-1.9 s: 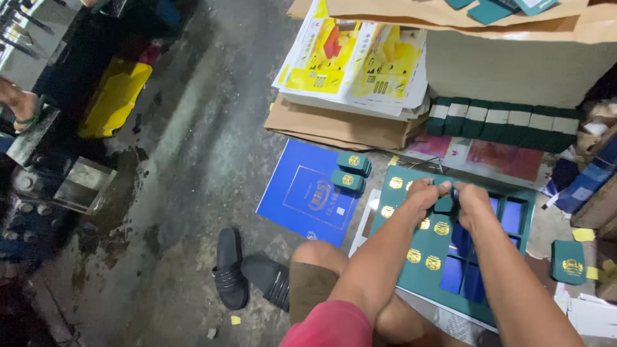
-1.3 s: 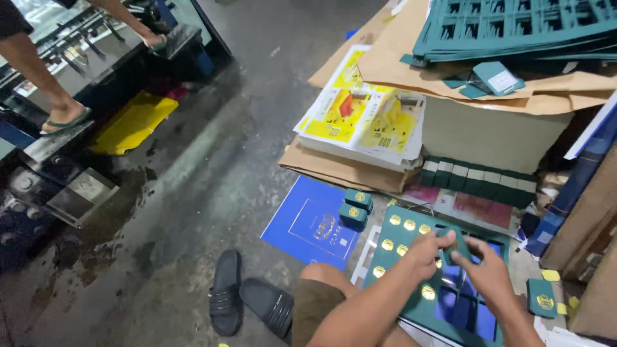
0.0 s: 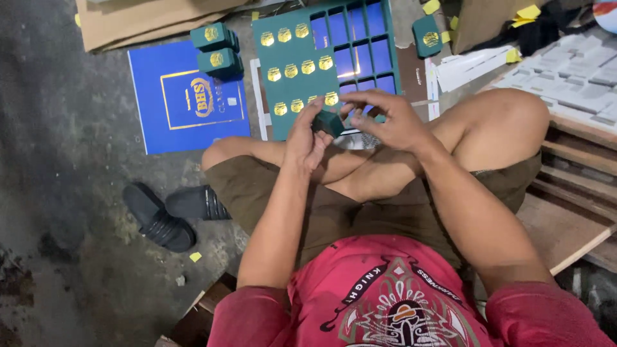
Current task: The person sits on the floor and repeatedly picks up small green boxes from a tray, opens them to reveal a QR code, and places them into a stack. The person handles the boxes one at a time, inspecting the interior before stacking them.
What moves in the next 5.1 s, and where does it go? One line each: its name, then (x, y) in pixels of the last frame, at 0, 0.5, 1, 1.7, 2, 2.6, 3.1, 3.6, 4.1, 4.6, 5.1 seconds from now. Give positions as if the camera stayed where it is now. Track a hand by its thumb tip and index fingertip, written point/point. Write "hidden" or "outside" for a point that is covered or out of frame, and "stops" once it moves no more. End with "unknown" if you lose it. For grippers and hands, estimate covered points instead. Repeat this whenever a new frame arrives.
stack of green cards: (329, 121) (339, 132) (336, 140) (334, 154) (346, 159) (344, 158) (351, 166) (349, 172) (345, 177) stops
left hand: (316, 102)/(318, 97) (327, 112)/(340, 123) (327, 124)/(353, 129) (301, 127)/(327, 124) (317, 136)/(334, 114) (327, 130)/(336, 136) (333, 140)/(341, 151) (341, 145)/(343, 158) (339, 150)/(346, 163) stops
right hand: (349, 119)/(341, 96) (345, 133)/(341, 125) (358, 124)/(354, 129) (367, 159)/(355, 155) (352, 167)/(349, 151) (363, 164)/(359, 146) (377, 172)/(374, 156) (386, 169)/(381, 162) stops

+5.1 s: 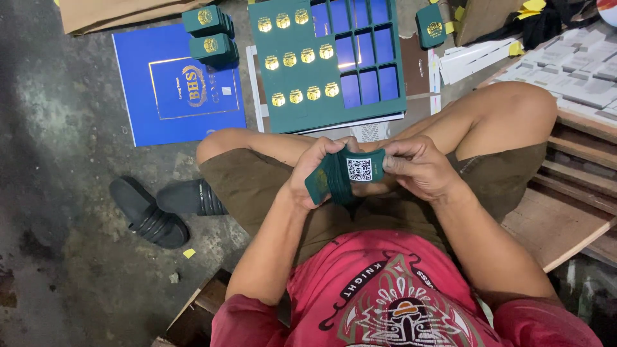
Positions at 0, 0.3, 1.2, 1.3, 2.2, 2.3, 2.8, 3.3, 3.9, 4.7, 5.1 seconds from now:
stack of green cards: (343, 173) (344, 173) (348, 159) (346, 160) (354, 142) (351, 143) (330, 146) (310, 126) (309, 123) (316, 109) (315, 111)
green card with QR code: hidden hidden hidden hidden hidden hidden (360, 120) outside hidden hidden hidden
left hand: (338, 146)/(345, 158) (342, 142)/(347, 157) (342, 126)/(334, 151) (341, 127)/(332, 152) (328, 132)/(342, 129) (325, 136)/(337, 132) (305, 130)/(316, 131) (290, 115)/(303, 114) (288, 107)/(301, 112) (295, 108)/(306, 109) (295, 110)/(304, 109)
right hand: (385, 164)/(380, 159) (385, 160)/(380, 159) (375, 161)/(378, 141) (376, 154)/(379, 141) (375, 138)/(373, 124) (379, 144)/(371, 142) (383, 119)/(384, 110) outside outside (432, 25)/(453, 16) (446, 22)/(452, 16)

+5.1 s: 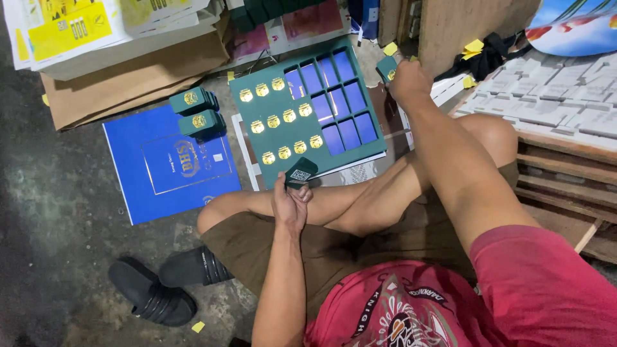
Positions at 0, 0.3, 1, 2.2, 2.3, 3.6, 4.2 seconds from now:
stack of green cards: (301, 173) (300, 174) (301, 176) (316, 179) (313, 182) (328, 196) (327, 209)
green card with gold logo and QR code: (388, 69) (387, 73) (383, 76) (270, 233) hidden hidden hidden
left hand: (282, 175)/(290, 173) (282, 177)/(292, 172) (283, 178)/(291, 176) (294, 179)/(298, 173) (291, 179)/(296, 173) (304, 169)/(316, 179) (316, 181)/(330, 186)
right hand: (400, 83)/(404, 78) (399, 83)/(404, 74) (400, 82)/(401, 75) (329, 192)/(323, 187) (335, 196)/(326, 189) (340, 208)/(335, 189) (358, 194)/(354, 192)

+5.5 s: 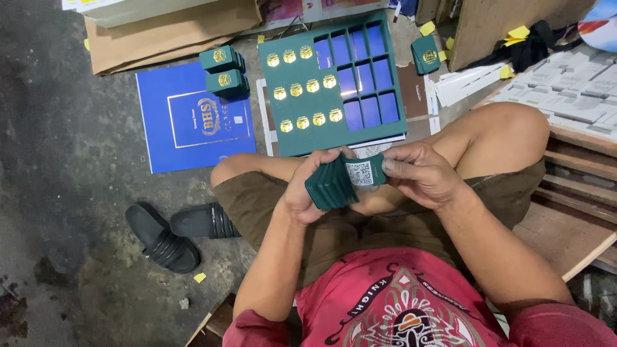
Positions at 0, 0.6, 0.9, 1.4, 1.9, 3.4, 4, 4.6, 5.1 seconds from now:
stack of green cards: (341, 180) (340, 180) (341, 178) (330, 174) (262, 135) (234, 119) stops
stack of green cards: (330, 85) (330, 85) (330, 85) (330, 85) (330, 85) (330, 85) (330, 85) (330, 85) (322, 95)
left hand: (335, 152)/(347, 159) (336, 150)/(348, 158) (339, 145)/(349, 155) (324, 166)/(317, 161) (255, 128)/(248, 122) (330, 132)/(303, 84) (287, 110)/(274, 111) (331, 120)/(305, 91) (332, 120)/(306, 93)
right hand: (383, 161)/(375, 167) (386, 162)/(375, 164) (387, 160)/(372, 159) (346, 191)/(348, 171) (269, 143)/(257, 126) (330, 106)/(344, 90) (327, 99)/(342, 91) (333, 99)/(342, 91) (338, 91)/(339, 96)

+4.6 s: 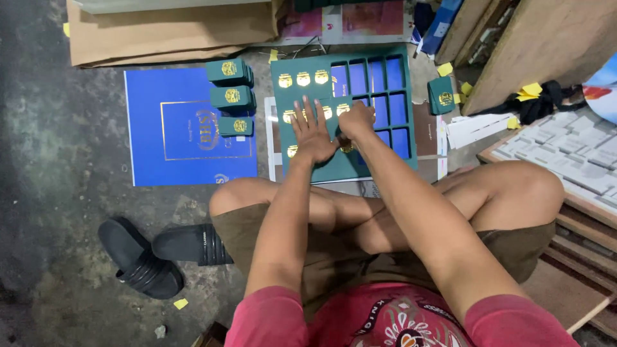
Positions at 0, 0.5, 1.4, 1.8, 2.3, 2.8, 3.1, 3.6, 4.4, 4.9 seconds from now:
stack of green cards: (343, 113) (342, 116) (344, 117) (347, 117) (348, 116) (342, 120) (356, 117) (412, 194) (425, 245) (431, 248)
left hand: (341, 136)/(316, 103) (340, 135)/(317, 105) (341, 136)/(316, 104) (340, 139)/(316, 106) (343, 111)/(330, 117) (336, 113)/(331, 119) (348, 111)/(340, 113) (353, 161)/(372, 157) (390, 199)/(393, 214) (390, 200)/(391, 211)
right hand: (345, 116)/(353, 107) (351, 107)/(349, 111) (345, 96)/(344, 104) (347, 97)/(343, 101) (346, 96)/(347, 102) (349, 93)/(345, 102) (366, 103)/(368, 94) (399, 185)/(403, 165) (420, 222)/(412, 218) (426, 220)/(417, 221)

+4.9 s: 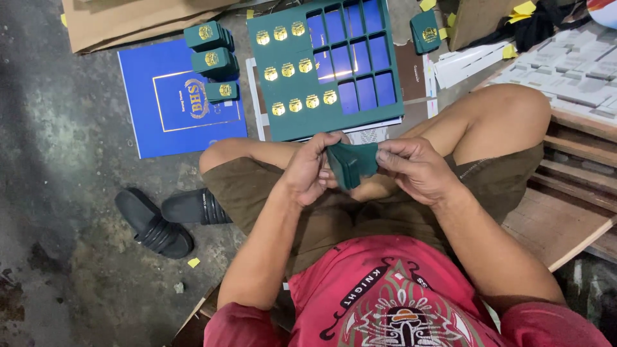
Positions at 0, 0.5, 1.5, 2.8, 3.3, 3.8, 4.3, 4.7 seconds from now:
stack of green cards: (352, 162) (357, 152) (354, 162) (345, 175) (342, 174) stops
left hand: (337, 134)/(341, 146) (331, 145)/(333, 105) (332, 135)/(346, 144) (333, 147)/(345, 157) stops
right hand: (378, 151)/(369, 154) (382, 156)/(370, 142) (379, 158)/(372, 155) (389, 165)/(379, 162) (388, 165)/(375, 162) stops

